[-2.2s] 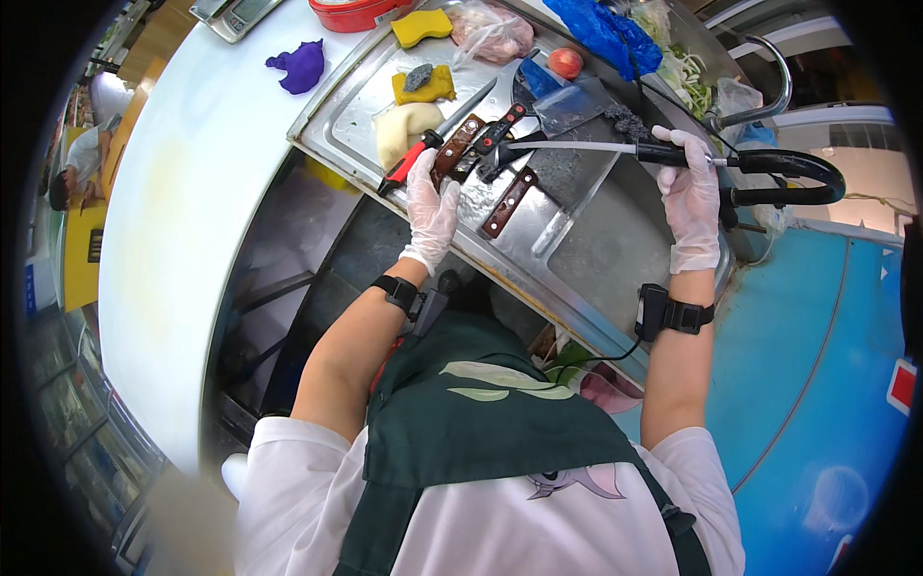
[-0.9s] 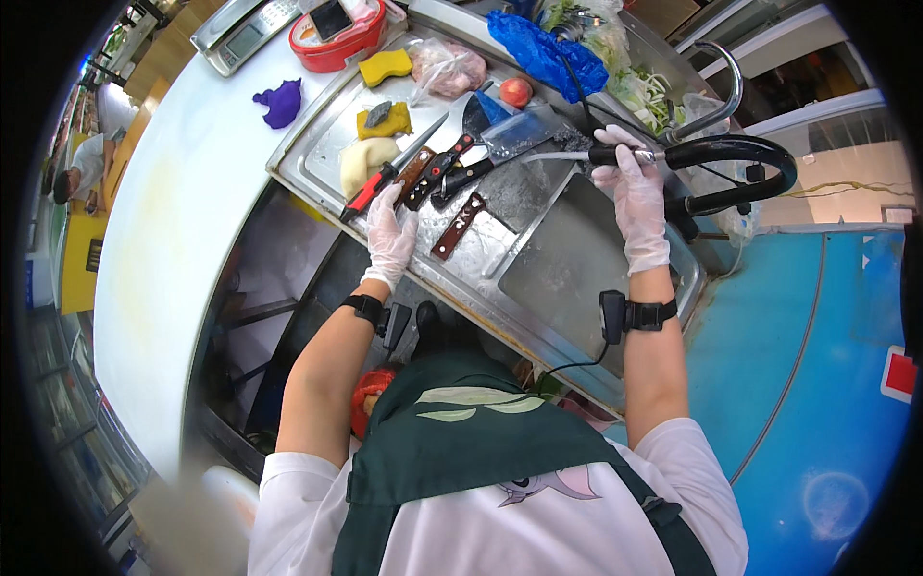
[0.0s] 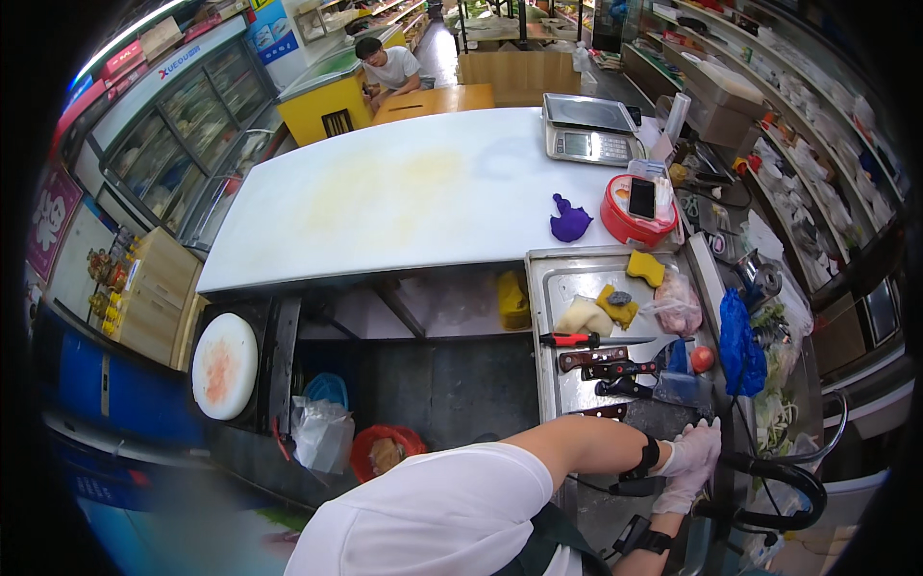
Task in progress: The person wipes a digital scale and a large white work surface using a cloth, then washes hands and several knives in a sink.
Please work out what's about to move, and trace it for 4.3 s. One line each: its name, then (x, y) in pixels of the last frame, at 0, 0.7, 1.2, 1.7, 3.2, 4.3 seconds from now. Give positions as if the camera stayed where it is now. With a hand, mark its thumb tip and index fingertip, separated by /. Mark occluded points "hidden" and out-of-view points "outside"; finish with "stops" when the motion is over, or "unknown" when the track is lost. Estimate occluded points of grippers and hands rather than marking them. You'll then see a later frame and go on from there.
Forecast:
left hand: (714, 446)/(712, 431) (718, 459)/(718, 449) (718, 451)/(716, 458) (650, 460)/(661, 444) (604, 435)/(624, 414) (579, 391)/(581, 386)
right hand: (721, 442)/(715, 420) (719, 430)/(707, 429) (711, 459)/(712, 464) (755, 501)/(747, 503) (647, 502)/(664, 485) (583, 511)/(599, 506)

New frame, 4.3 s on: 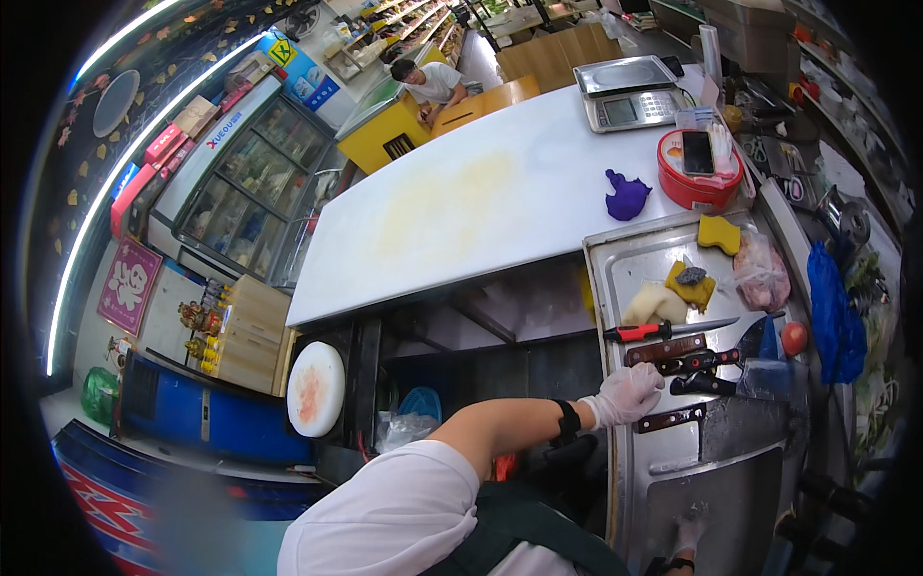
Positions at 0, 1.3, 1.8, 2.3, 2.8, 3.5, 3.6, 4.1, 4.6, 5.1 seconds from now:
yellowish food scraps: hidden hidden hidden hidden hidden (709, 527) (711, 533) (558, 459) hidden hidden
left hand: (657, 393)/(658, 386) (651, 392)/(652, 386) (651, 392)/(653, 386) (644, 388)/(645, 382) (653, 394)/(655, 387) (620, 394)/(629, 391) (590, 396)/(600, 391) (450, 401)/(454, 392) (460, 406)/(466, 397) (531, 421)/(541, 413)
right hand: (672, 521)/(691, 514) (680, 526)/(679, 528) (678, 535)/(680, 536) (680, 522)/(680, 517) (687, 528)/(690, 520) (709, 527)/(716, 521) (710, 533)/(718, 526) (533, 451)/(540, 442) (546, 458)/(548, 443) (688, 532)/(700, 527)

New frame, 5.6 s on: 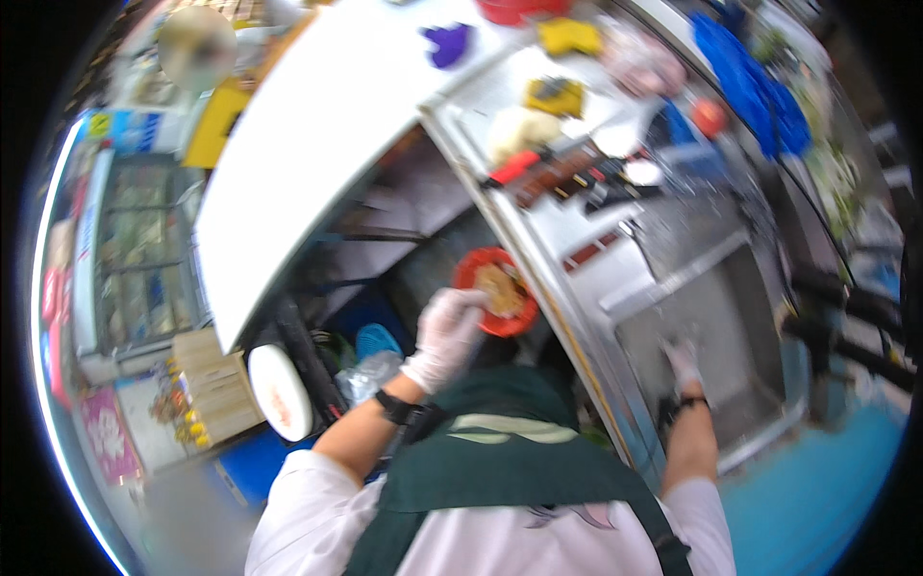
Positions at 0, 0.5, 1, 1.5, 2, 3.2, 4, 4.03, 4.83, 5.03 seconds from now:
left hand: (499, 319)/(506, 310) (499, 309)/(505, 298) (515, 318)/(523, 309) (506, 310)/(516, 301) (448, 311)/(455, 300) (439, 306)/(446, 297) (451, 318)/(459, 313) (456, 319)/(462, 314) (492, 325)/(501, 316) (503, 324)/(510, 318)
right hand: (671, 363)/(686, 355) (676, 369)/(687, 354) (691, 366)/(696, 357) (691, 354)/(692, 351) (703, 364)/(703, 360) (666, 393)/(676, 374) (675, 355)/(681, 344) (674, 355)/(679, 343) (678, 366)/(688, 354) (688, 362)/(695, 355)

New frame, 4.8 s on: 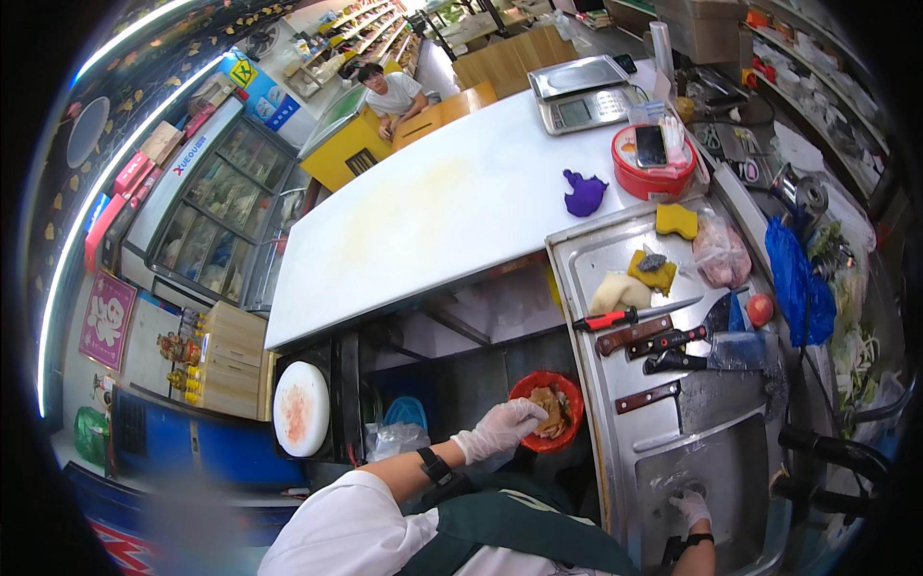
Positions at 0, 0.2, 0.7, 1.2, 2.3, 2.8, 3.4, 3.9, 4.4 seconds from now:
black curved faucet: (844, 452) (844, 452) (844, 452) (844, 452) (844, 452) (832, 502) (812, 559) stops
left hand: (533, 423)/(542, 418) (543, 424)/(550, 421) (553, 424)/(563, 419) (555, 419)/(565, 415) (592, 376)/(602, 374) (579, 374)/(590, 372) (622, 423)/(636, 421) (713, 509)/(714, 511) (723, 512)/(723, 510)
right hand: (670, 503)/(681, 495) (680, 500)/(688, 496) (681, 507)/(691, 502) (670, 527)/(681, 524) (790, 487)/(819, 465) (799, 479)/(806, 465) (765, 535)/(769, 521) (825, 502)/(820, 509) (802, 525)/(792, 522)

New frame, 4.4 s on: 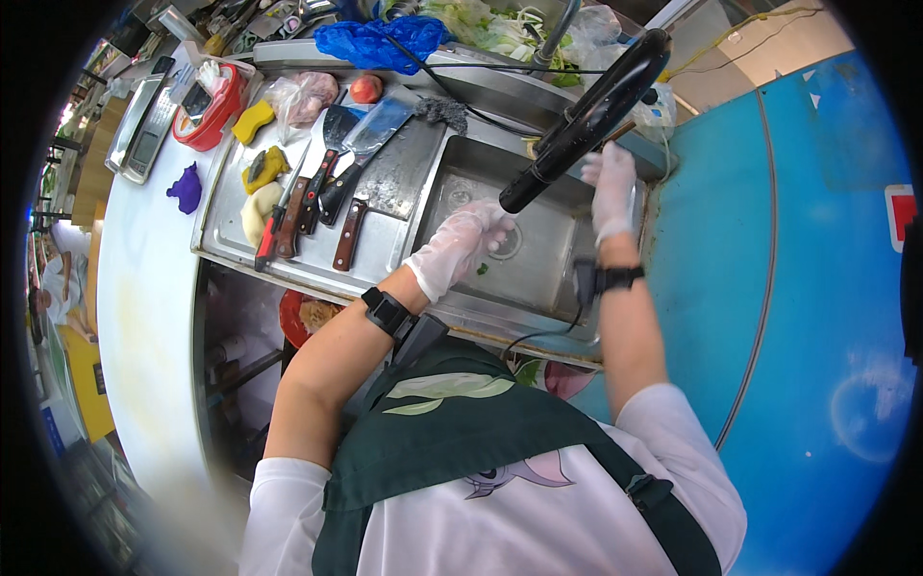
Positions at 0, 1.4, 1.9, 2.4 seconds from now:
left hand: (508, 212)/(510, 212) (516, 216)/(525, 224) (504, 206)/(521, 211) (509, 196)/(526, 208)
right hand: (607, 142)/(596, 151) (505, 193)/(493, 224) (504, 210)/(506, 217) (498, 228)/(491, 207)

